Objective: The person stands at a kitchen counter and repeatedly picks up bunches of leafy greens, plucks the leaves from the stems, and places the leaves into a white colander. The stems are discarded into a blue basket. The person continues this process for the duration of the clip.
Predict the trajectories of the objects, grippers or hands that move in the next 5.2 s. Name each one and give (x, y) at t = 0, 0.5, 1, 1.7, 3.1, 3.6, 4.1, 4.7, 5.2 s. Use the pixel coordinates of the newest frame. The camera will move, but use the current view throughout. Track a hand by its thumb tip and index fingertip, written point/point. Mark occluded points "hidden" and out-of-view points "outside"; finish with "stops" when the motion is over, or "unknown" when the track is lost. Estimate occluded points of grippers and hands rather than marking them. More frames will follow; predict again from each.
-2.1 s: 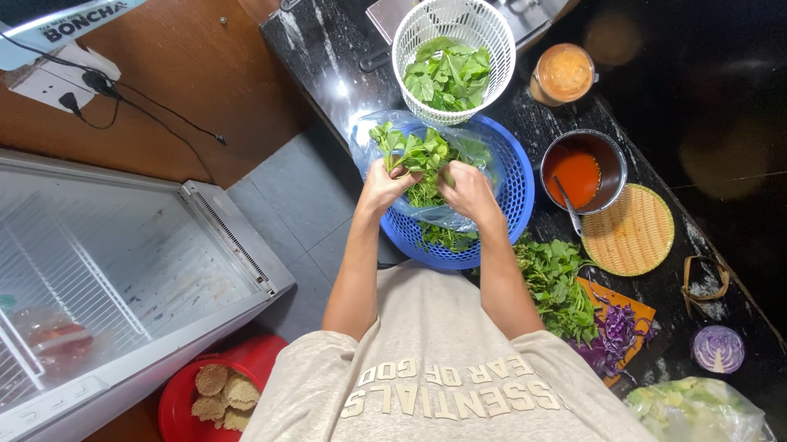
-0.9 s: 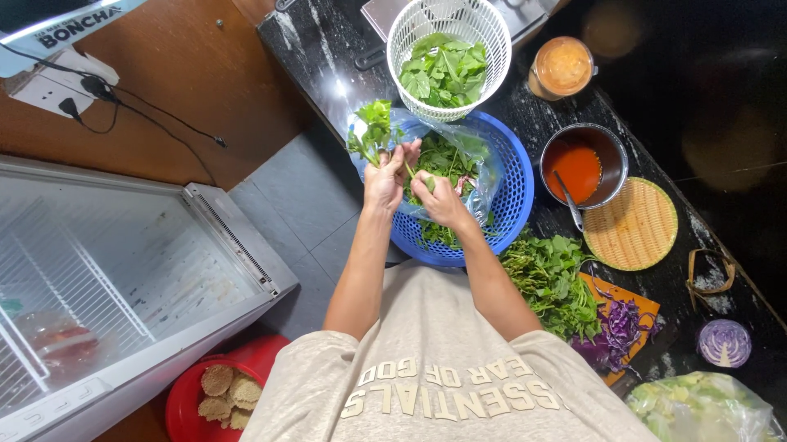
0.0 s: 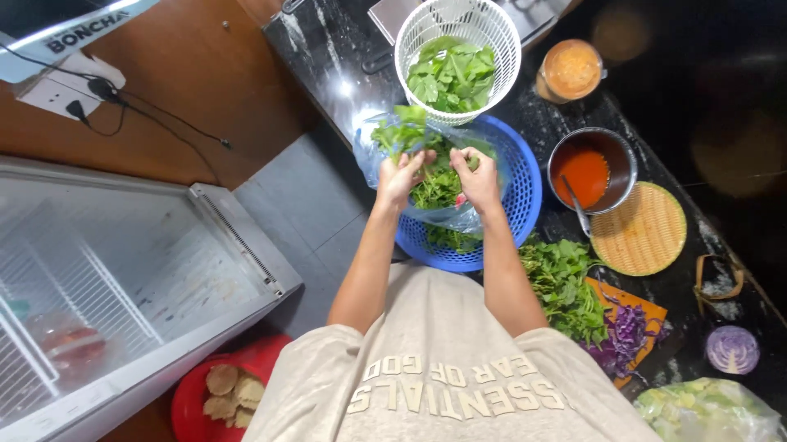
bunch of leafy greens: (401, 135) (426, 161) (452, 197) (441, 134) (436, 137) (447, 131) (455, 130) (437, 122) (433, 123)
left hand: (422, 155)/(424, 148) (431, 187)/(436, 180) (440, 214)/(437, 216) (438, 154)/(437, 166) (435, 164)/(433, 172) (442, 154)/(439, 164) (446, 153)/(452, 157) (439, 142)/(443, 151) (446, 146)/(439, 147)
right hand: (452, 155)/(450, 164) (458, 159)/(463, 148) (484, 188)/(480, 189) (478, 161)/(469, 170) (441, 150)/(443, 152) (460, 173)/(462, 171) (461, 155)/(463, 151) (460, 160)/(461, 155) (463, 147)/(472, 142)

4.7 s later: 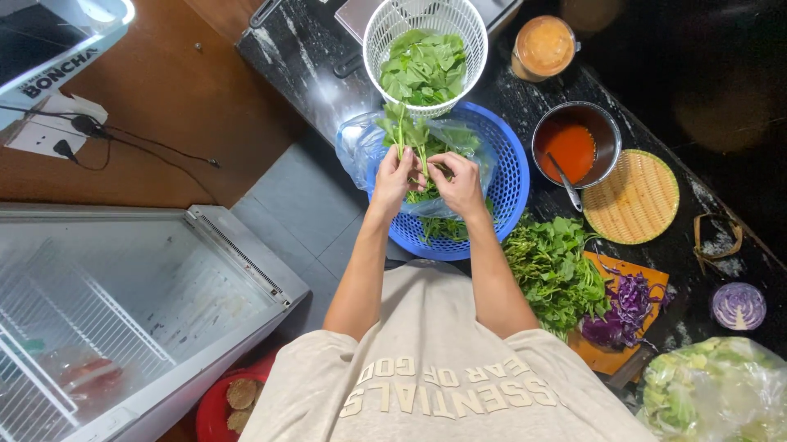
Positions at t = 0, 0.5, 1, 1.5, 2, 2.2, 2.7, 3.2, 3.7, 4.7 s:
bunch of leafy greens: (403, 130) (398, 132) (411, 134) (415, 133) (402, 126) (391, 126) (401, 128) (421, 143) (417, 139) (375, 125)
left hand: (407, 149)/(414, 157) (414, 153)/(408, 154) (415, 155)/(410, 156) (414, 156)/(406, 156) (403, 152)/(401, 155) (401, 144)/(401, 150) (410, 150)/(405, 156) (423, 176)/(412, 169) (418, 172)/(410, 166) (396, 146)/(392, 147)
right hand: (429, 166)/(429, 160) (427, 154)/(435, 147) (425, 158)/(423, 147) (428, 162)/(430, 154) (454, 143)/(454, 145) (469, 138)/(468, 149) (426, 166)/(430, 151) (432, 169)/(435, 163) (426, 173)/(430, 169) (447, 149)/(445, 166)

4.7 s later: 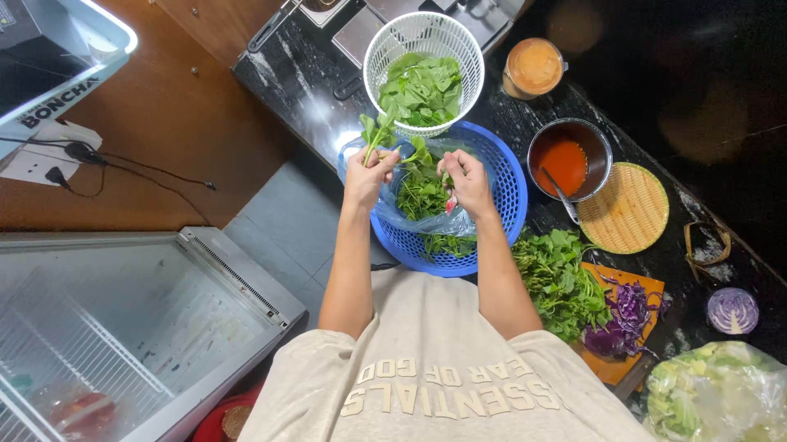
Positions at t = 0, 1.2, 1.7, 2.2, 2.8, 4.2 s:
bunch of leafy greens: (376, 134) (418, 158) (399, 141) (395, 136) (392, 129) (410, 113)
left hand: (397, 154)/(393, 155) (430, 182)/(426, 180) (424, 166)/(399, 172) (422, 164)/(399, 168) (421, 159)/(410, 168) (425, 152)/(415, 151)
right hand: (447, 156)/(445, 173) (432, 168)/(433, 169) (436, 163)/(444, 151) (434, 168)/(432, 166) (424, 166)/(427, 167) (478, 101)/(475, 84)

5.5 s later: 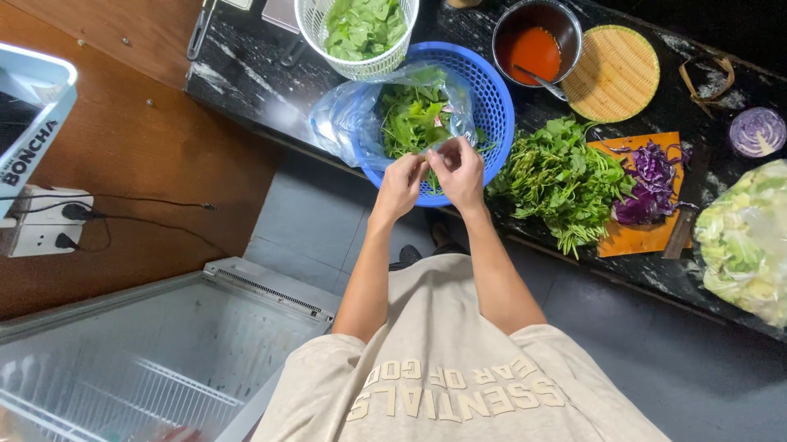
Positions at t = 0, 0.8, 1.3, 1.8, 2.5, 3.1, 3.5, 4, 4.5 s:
leafy green sprig: hidden hidden (404, 139) (377, 89) (398, 88) (386, 85) (376, 75) (377, 97) (377, 106)
left hand: (426, 164)/(425, 162) (395, 130)/(385, 126) (388, 120)/(386, 119) (364, 109)/(357, 102) (377, 116)/(362, 103) (383, 111)/(386, 110) (372, 109)/(379, 116) (367, 116)/(364, 112) (363, 113)/(368, 119)
right hand: (429, 152)/(439, 149) (410, 140)/(410, 133) (403, 123)/(402, 117) (415, 88)/(405, 86) (398, 110)/(398, 101) (395, 117)/(397, 107) (390, 115)/(386, 111) (399, 104)/(388, 105) (385, 108)/(380, 94)

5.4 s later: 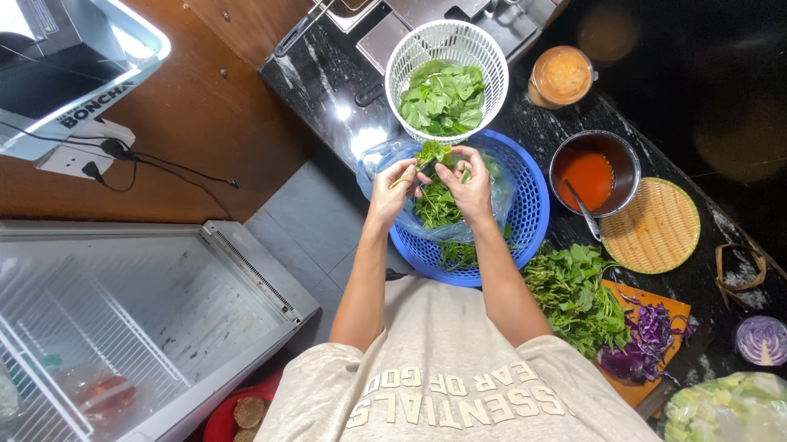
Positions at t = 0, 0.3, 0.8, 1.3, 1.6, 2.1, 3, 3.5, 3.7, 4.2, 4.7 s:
leafy green sprig: (432, 156) (430, 158) (425, 160) (429, 162) (427, 163) (428, 162) (451, 168) (467, 172) (467, 155) (465, 178) (484, 169)
left hand: (413, 168)/(420, 160) (411, 165)/(420, 161) (409, 165)/(419, 159) (409, 165)/(420, 160) (408, 165)/(420, 161) (404, 164)/(417, 160) (433, 181)/(421, 185) (427, 180)/(430, 183) (433, 183)/(431, 189) (430, 177)/(429, 185) (402, 164)/(403, 173)
right hand: (436, 168)/(445, 153) (434, 170)/(441, 156) (438, 180)/(436, 172) (431, 171)/(428, 170) (431, 174)/(430, 174) (432, 175)/(431, 179) (436, 171)/(432, 186) (455, 170)/(451, 185) (448, 172)/(448, 183) (439, 175)/(439, 183) (452, 166)/(448, 183)

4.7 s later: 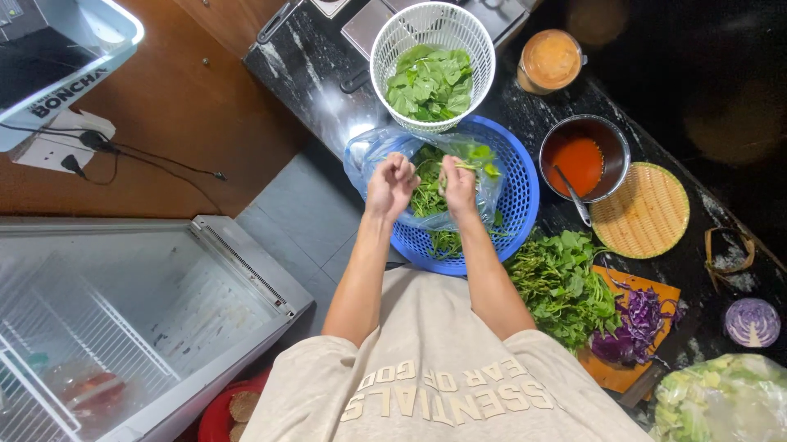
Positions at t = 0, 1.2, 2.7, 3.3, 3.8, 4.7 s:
leafy green sprig: (477, 162) (462, 192) hidden hidden hidden hidden
left hand: (394, 157)/(396, 166) (433, 202)/(431, 197) (425, 165)/(425, 164) (471, 203)/(469, 205) (507, 294)/(500, 290) (636, 406)/(630, 403)
right hand: (445, 160)/(442, 177) (458, 202)/(466, 226) (461, 118)/(458, 84) (505, 209)/(491, 170) (626, 293)/(600, 244) outside/(734, 409)

